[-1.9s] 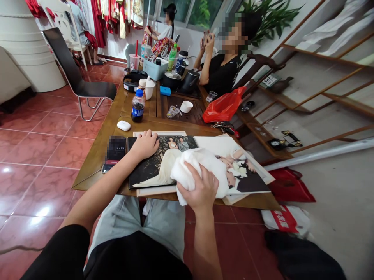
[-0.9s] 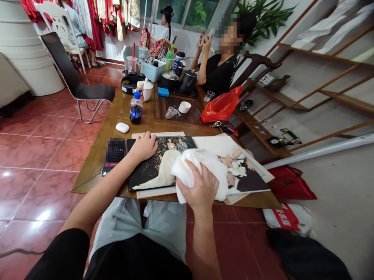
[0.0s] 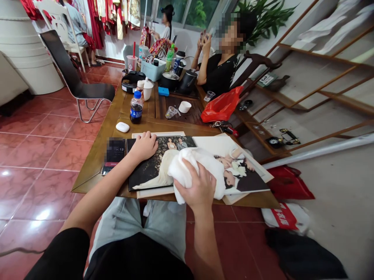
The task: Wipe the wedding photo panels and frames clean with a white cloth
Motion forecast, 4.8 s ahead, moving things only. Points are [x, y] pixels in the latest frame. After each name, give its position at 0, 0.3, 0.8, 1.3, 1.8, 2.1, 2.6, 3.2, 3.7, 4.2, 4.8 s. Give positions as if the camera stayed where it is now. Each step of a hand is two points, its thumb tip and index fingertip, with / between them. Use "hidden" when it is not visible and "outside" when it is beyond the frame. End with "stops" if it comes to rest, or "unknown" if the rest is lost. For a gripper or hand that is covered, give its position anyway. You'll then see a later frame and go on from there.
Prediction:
white cloth: [196, 171] [172, 172] [184, 173] [176, 172] [194, 170] [190, 170] [182, 166] [181, 159] [190, 152] [186, 146] [183, 148]
right hand: [174, 176]/[183, 160] [149, 188]/[153, 168] [165, 181]/[166, 168] [154, 185]/[157, 169] [174, 178]/[178, 164] [169, 176]/[174, 162] [162, 175]/[165, 159] [162, 168]/[163, 152] [171, 155]/[175, 141] [168, 147]/[172, 135] [167, 156]/[167, 142]

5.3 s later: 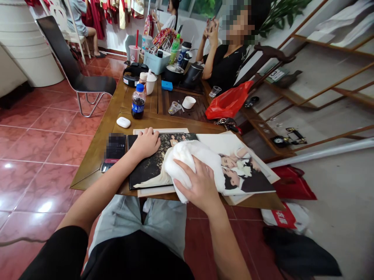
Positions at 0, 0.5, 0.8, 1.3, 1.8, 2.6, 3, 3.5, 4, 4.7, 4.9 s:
white cloth: [195, 165] [189, 144] [193, 150] [199, 162] [197, 146] [189, 165] [165, 169] [200, 167] [183, 170] [182, 171] [201, 169]
right hand: [176, 177]/[175, 160] [172, 149]/[174, 135] [175, 157]/[176, 142] [182, 171]/[180, 155] [180, 151]/[182, 137] [169, 178]/[169, 160] [142, 192]/[141, 169] [180, 177]/[181, 162] [161, 186]/[162, 167] [162, 188]/[163, 171] [181, 178]/[183, 164]

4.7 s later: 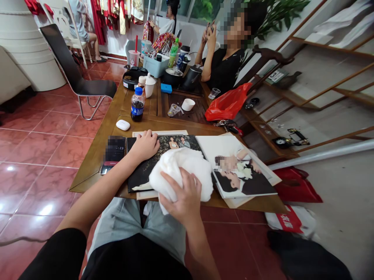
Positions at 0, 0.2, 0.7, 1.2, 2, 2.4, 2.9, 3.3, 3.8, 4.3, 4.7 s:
white cloth: [181, 173] [200, 171] [188, 170] [171, 170] [201, 167] [177, 166] [197, 161] [189, 151] [186, 149] [192, 172] [191, 156]
right hand: [161, 191]/[161, 173] [180, 180]/[182, 166] [165, 180]/[168, 164] [149, 186]/[151, 168] [178, 172]/[181, 159] [157, 179]/[158, 163] [178, 168]/[180, 154] [170, 155]/[173, 142] [168, 154]/[170, 141] [171, 181]/[173, 164] [171, 160]/[174, 146]

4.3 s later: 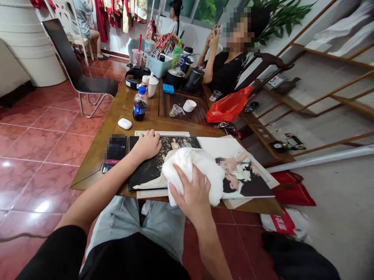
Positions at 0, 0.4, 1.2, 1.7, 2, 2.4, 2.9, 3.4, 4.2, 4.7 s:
white cloth: [193, 173] [192, 156] [198, 163] [204, 166] [200, 151] [201, 153] [207, 174] [183, 172] [174, 173] [207, 172]
right hand: [172, 181]/[174, 164] [173, 160]/[176, 147] [179, 168]/[182, 153] [183, 170]/[186, 156] [182, 153]/[185, 141] [183, 156]/[187, 144] [185, 178]/[189, 163] [161, 185]/[163, 167] [153, 188]/[154, 170] [186, 176]/[191, 163]

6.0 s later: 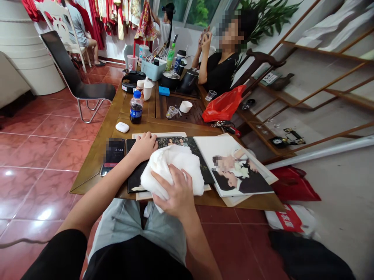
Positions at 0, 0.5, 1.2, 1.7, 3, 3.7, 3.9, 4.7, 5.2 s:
white cloth: [172, 170] [204, 170] [169, 172] [182, 164] [191, 151] [191, 150] [190, 150] [191, 153] [191, 160]
left hand: [157, 142]/[155, 140] [156, 142]/[154, 140] [157, 142]/[155, 140] [156, 142]/[154, 141] [156, 142]/[154, 141] [156, 141]/[145, 135] [156, 141]/[144, 134] [156, 141]/[147, 135] [151, 143]/[144, 137]
right hand: [154, 190]/[152, 172] [183, 176]/[186, 162] [150, 192]/[149, 173] [164, 174]/[164, 158] [173, 156]/[175, 143] [173, 153]/[176, 141] [173, 153]/[175, 140] [173, 157]/[174, 144] [173, 168]/[173, 153]

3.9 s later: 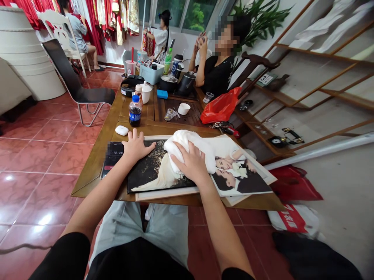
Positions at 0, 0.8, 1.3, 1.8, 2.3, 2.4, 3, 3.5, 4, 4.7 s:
white cloth: [189, 152] [189, 154] [190, 162] [191, 163] [191, 163] [191, 163] [191, 163] [191, 163] [190, 162] [188, 149]
left hand: [155, 143]/[144, 137] [155, 143]/[147, 138] [150, 145]/[143, 140] [112, 168]/[109, 159] [113, 167]/[109, 159] [113, 167]/[109, 159] [110, 170]/[108, 162] [126, 153]/[126, 143] [155, 140]/[151, 139] [156, 144]/[151, 144]
right hand: [173, 154]/[174, 142] [173, 159]/[173, 146] [173, 169]/[172, 155] [174, 169]/[173, 155] [174, 169]/[173, 155] [174, 169]/[173, 155] [174, 169]/[173, 155] [173, 169]/[173, 155] [173, 169]/[172, 155] [171, 152]/[172, 141]

